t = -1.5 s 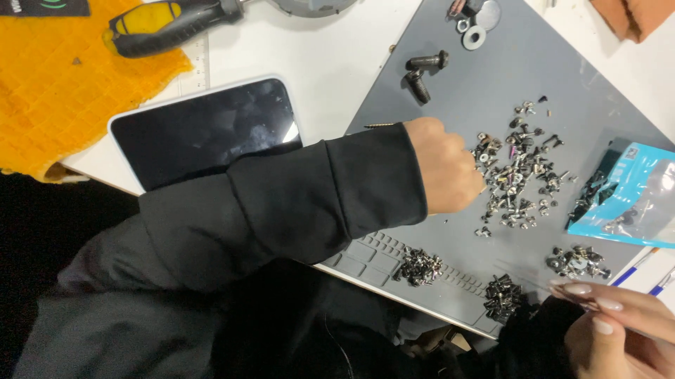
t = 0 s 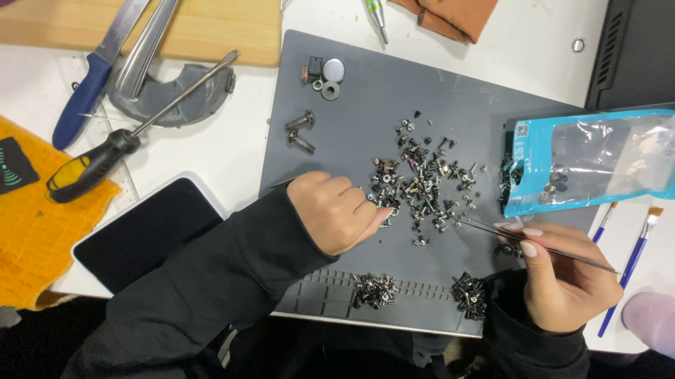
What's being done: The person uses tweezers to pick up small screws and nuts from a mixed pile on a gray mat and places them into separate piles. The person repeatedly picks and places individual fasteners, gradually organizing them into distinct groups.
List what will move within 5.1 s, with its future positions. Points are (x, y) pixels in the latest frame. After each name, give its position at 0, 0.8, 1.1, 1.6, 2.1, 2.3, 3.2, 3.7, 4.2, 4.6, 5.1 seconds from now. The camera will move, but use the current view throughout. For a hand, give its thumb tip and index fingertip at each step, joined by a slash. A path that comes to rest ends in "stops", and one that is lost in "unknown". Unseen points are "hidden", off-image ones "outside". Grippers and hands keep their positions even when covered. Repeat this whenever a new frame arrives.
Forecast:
metal tweezers: (538, 245) (535, 250) (533, 259) (453, 305) (493, 302) (530, 269) (494, 257) (477, 280) (412, 307) (528, 268) (517, 256)
small metal screw: hidden (456, 220) (448, 225) (375, 294) hidden hidden hidden hidden hidden hidden hidden
small metal screw: hidden hidden hidden hidden hidden hidden (414, 229) (394, 259) (341, 287) hidden hidden
left hand: (390, 210)/(344, 223) (390, 208)/(345, 222) (392, 208)/(345, 223) (377, 198)/(343, 222) (384, 205)/(342, 218) (370, 201)/(344, 224) (350, 198)/(345, 233) (359, 198)/(349, 230) (356, 203)/(355, 227) (383, 205)/(347, 228) (346, 200)/(342, 234)
right hand: (528, 235)/(533, 235) (520, 240)/(526, 243) (525, 248)/(530, 252) (441, 309)/(437, 305) (475, 301)/(476, 289) (526, 264)/(532, 262) (487, 253)/(492, 251) (472, 287)/(473, 277) (412, 318)/(406, 307) (527, 267)/(532, 261) (508, 248)/(520, 245)

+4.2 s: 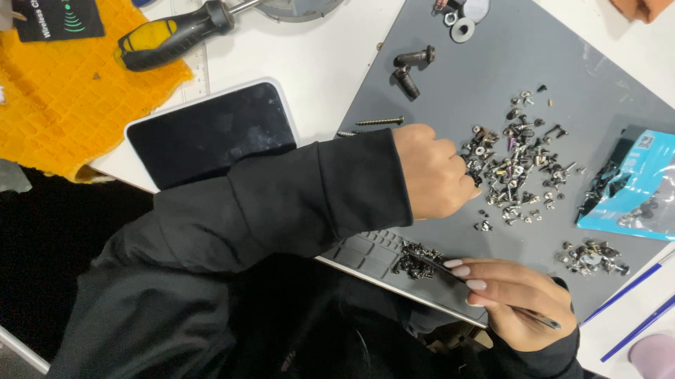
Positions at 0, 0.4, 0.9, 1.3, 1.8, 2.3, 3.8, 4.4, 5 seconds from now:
metal tweezers: (482, 288) (618, 283) (605, 268) (595, 263) (602, 258) (627, 289) (665, 360) outside outside
wide-headed silver screw: hidden hidden hidden hidden (516, 205) (536, 241) (559, 312) (559, 312) (592, 304)
left hand: (440, 167)/(433, 192) (471, 178)/(425, 191) (435, 160)/(421, 195) (436, 161)/(421, 196) (431, 161)/(421, 195) (455, 168)/(421, 196) (466, 186)/(417, 185) stops
right hand: (479, 299)/(475, 287) (622, 282)/(624, 277) (601, 258)/(609, 258) (593, 253)/(603, 254) (610, 251)/(614, 253) (655, 298)/(652, 291) outside (621, 375)/(620, 376) (669, 374)/outside

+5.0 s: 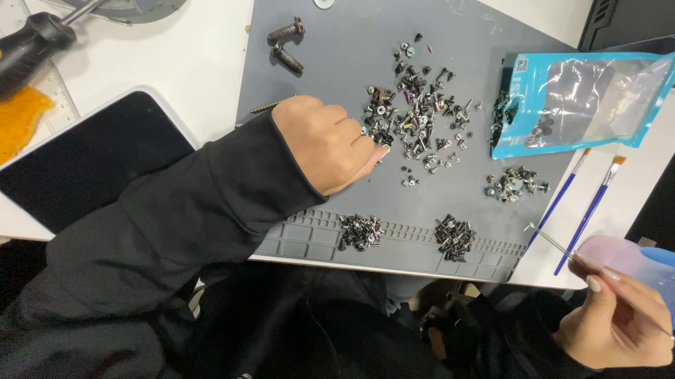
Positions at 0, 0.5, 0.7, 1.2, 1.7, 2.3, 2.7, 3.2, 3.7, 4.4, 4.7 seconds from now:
metal tweezers: (605, 284) (581, 231) (576, 227) (571, 227) (574, 223) (513, 191) (542, 225) (547, 228) (542, 251) (572, 227) (520, 182)
wide-headed silver screw: (529, 226) (514, 190) hidden hidden hidden hidden hidden hidden hidden hidden hidden
small silver screw: hidden hidden hidden hidden hidden (432, 168) (456, 203) (464, 219) (463, 229) hidden hidden
right hand: (601, 267)/(606, 278) (568, 212)/(574, 221) (559, 205)/(571, 216) (550, 208)/(561, 212) (558, 208)/(570, 214) (498, 182)/(505, 186) (533, 210)/(541, 214) (555, 215)/(553, 221) (538, 235)/(542, 239) (555, 221)/(562, 220) (505, 180)/(510, 180)

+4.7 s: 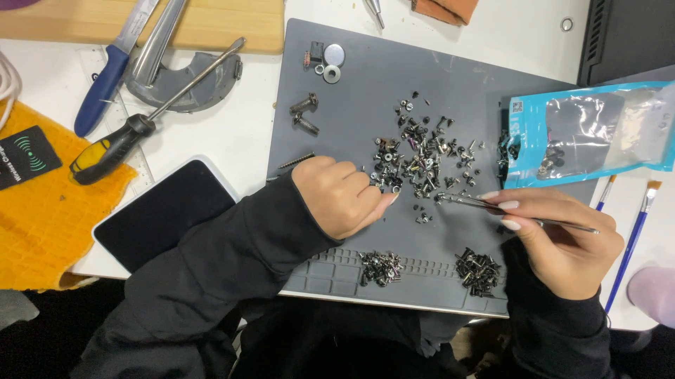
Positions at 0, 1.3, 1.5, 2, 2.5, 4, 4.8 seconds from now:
metal tweezers: (519, 214) (530, 209) (530, 210) (532, 206) (536, 205) (556, 225) (543, 217)
tiny silver screw: hidden hidden hidden (451, 200) (452, 201) (460, 235) (460, 235)
right hand: (504, 212)/(510, 212) (515, 208)/(519, 206) (513, 208)/(520, 206) (520, 200)/(526, 201) (525, 199)/(532, 199) (549, 227)/(550, 219) (539, 220)/(541, 214)

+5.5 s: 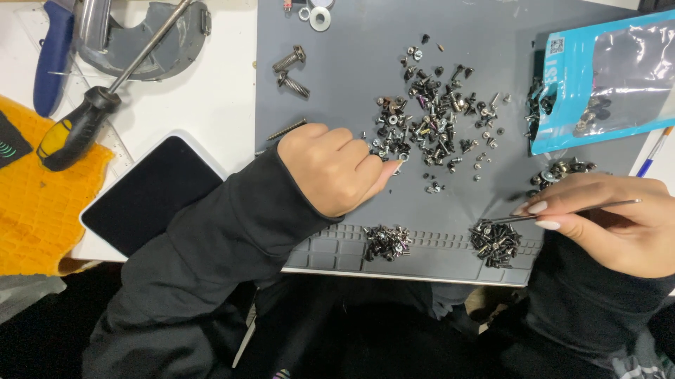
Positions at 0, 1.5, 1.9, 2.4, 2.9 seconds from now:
metal tweezers: (562, 211) (582, 198) (566, 200) (615, 169) (607, 157)
tiny silver screw: (482, 221) (474, 215) (481, 224) (497, 223) (497, 223)
right hand: (545, 222)/(536, 209) (566, 198)/(566, 184) (551, 200)/(552, 185) (602, 161)/(605, 159) (594, 154)/(597, 150)

